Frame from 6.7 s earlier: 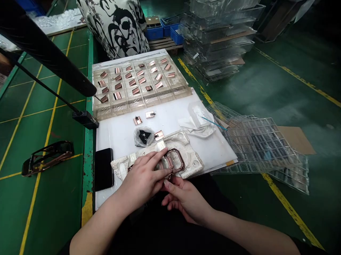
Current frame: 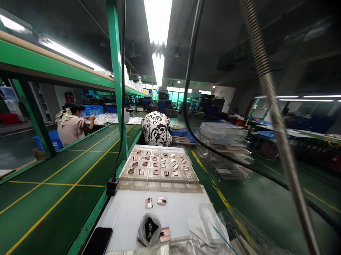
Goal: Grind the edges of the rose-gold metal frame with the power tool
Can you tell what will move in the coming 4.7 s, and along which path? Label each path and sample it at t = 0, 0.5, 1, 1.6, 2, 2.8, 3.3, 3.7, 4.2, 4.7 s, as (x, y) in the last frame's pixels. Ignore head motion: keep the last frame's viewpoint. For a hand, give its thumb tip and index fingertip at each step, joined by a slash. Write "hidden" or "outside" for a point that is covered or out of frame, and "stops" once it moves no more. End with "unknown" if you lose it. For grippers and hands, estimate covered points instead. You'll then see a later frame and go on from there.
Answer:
black electric screwdriver: hidden hidden hidden (195, 234) (193, 233) (187, 242) (183, 244) (181, 237) (177, 150) (177, 150)

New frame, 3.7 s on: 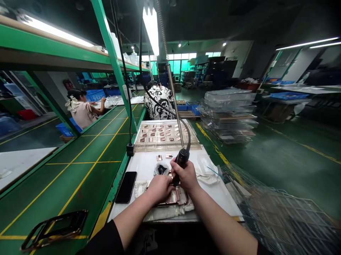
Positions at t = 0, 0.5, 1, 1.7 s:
black electric screwdriver: (180, 165) (174, 111) stops
rose-gold metal frame: (169, 196) (168, 192) (173, 172) (165, 169)
left hand: (174, 188)/(172, 188) (164, 211)/(164, 211) (182, 201)/(178, 186) (166, 194)/(165, 180)
right hand: (171, 162)/(173, 163) (186, 176)/(186, 169) (187, 189)/(176, 180) (176, 205)/(184, 177)

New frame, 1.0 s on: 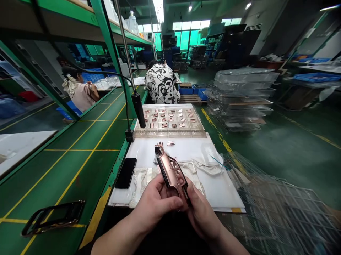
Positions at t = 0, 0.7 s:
left hand: (183, 199)/(179, 179) (164, 189)/(164, 171)
right hand: (189, 184)/(176, 170) (175, 199)/(186, 170)

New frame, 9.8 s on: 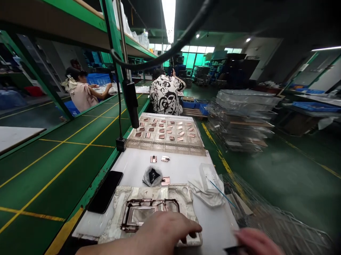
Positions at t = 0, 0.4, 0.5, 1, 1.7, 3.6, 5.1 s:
rose-gold metal frame: (151, 215) (151, 215) (151, 215) (152, 216) (153, 219) (155, 209) (159, 216)
small rose-gold plate: (181, 140) (181, 140) (181, 140) (181, 140) (181, 140) (179, 138) (160, 247)
small dark metal clip: hidden (167, 236) (161, 241) hidden hidden hidden hidden
left hand: outside/(201, 232) (160, 235)/(168, 241) (156, 236)/(163, 246) (146, 186)/(156, 190) (163, 197)/(164, 203) (146, 199)/(155, 190) (152, 233)/(162, 216)

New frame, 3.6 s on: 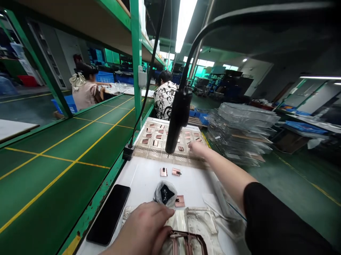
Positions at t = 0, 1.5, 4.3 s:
rose-gold metal frame: (178, 244) (182, 253) outside
small rose-gold plate: (191, 149) outside hidden
left hand: (167, 229)/(176, 216) outside outside
right hand: (185, 147)/(187, 145) outside unknown

